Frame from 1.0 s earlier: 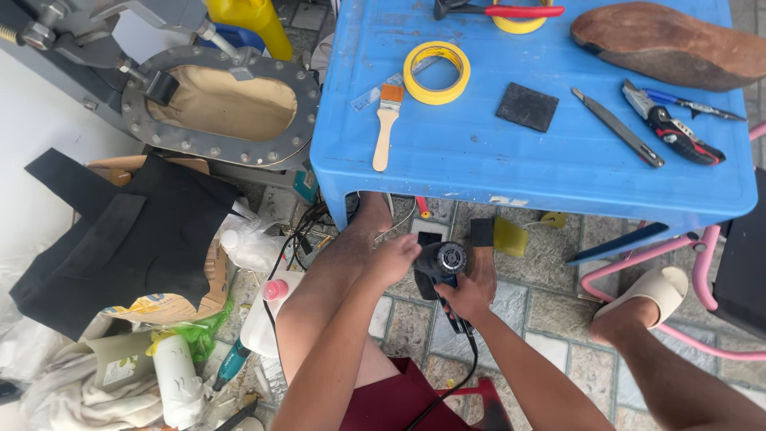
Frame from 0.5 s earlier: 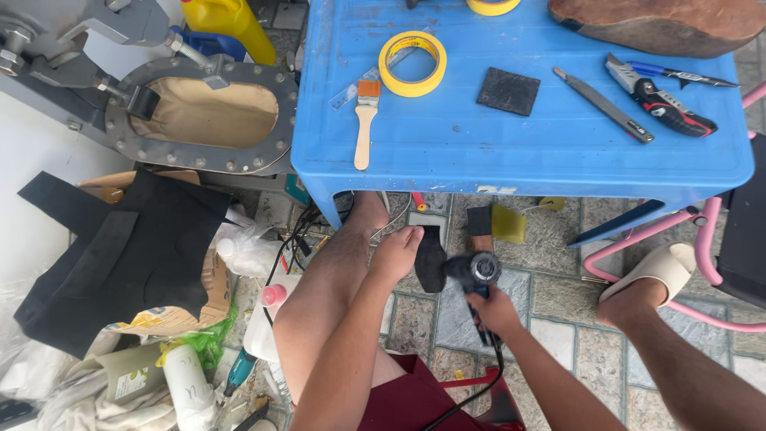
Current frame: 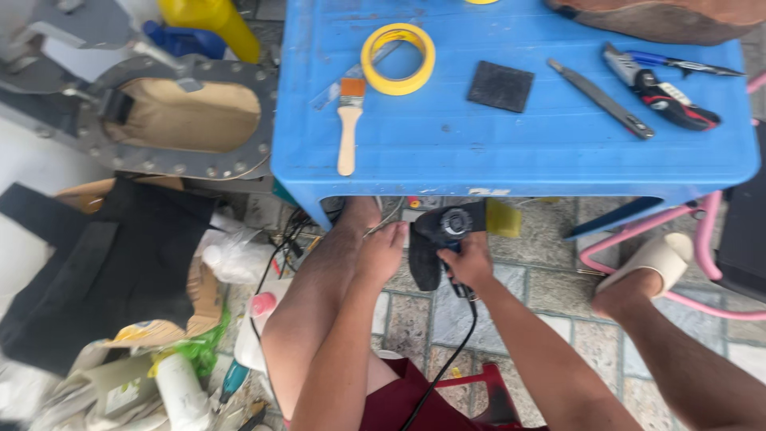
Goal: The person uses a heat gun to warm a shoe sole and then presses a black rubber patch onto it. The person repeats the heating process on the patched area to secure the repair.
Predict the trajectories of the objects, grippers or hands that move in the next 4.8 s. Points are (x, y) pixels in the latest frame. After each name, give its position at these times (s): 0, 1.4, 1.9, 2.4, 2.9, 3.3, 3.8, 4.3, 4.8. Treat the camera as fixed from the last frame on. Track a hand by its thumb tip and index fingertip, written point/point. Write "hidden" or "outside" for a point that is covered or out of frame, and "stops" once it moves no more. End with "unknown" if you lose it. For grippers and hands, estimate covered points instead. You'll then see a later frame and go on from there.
black corded heat gun: (448, 232) (465, 266) (449, 226) (446, 278) (484, 273) (466, 242) (450, 234) (440, 248) (446, 284)
left hand: (405, 225)/(404, 223) (414, 237)/(411, 241) (408, 229)/(409, 226) (409, 236)/(410, 236) (423, 270)/(426, 247) (423, 282)/(423, 250) (410, 268)/(415, 253) (394, 254)/(396, 239) (401, 262)/(400, 246)
right hand: (442, 253)/(452, 243) (461, 292)/(468, 292) (439, 245)/(447, 247) (442, 300)/(449, 301) (473, 294)/(480, 305) (455, 258)/(462, 264) (438, 250)/(444, 251) (430, 265)/(437, 269) (439, 302)/(446, 307)

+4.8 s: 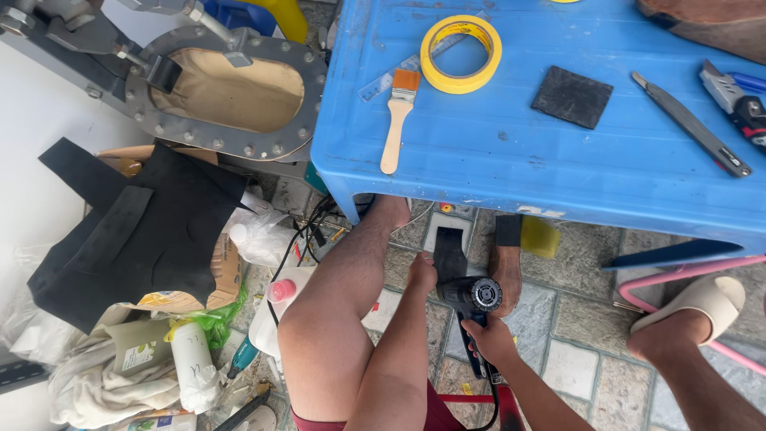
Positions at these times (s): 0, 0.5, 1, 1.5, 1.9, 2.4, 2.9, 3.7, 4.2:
black corded heat gun: (474, 302) (498, 293) (499, 257) (472, 249) (471, 275) (483, 304) (493, 266) (476, 255) (481, 288)
left hand: (427, 269)/(427, 251) (433, 275)/(436, 260) (425, 271)/(423, 248) (413, 266)/(405, 240) (417, 257)/(412, 233) (428, 255)/(429, 237) (450, 277)/(449, 259) (435, 267)/(440, 254) (433, 262)/(439, 246)
right hand: (464, 320)/(471, 326) (484, 311)/(492, 317) (482, 269)/(487, 272) (458, 259)/(463, 265) (462, 291)/(466, 294) (474, 326)/(483, 328) (481, 284)/(491, 282) (464, 271)/(469, 276) (472, 309)/(478, 313)

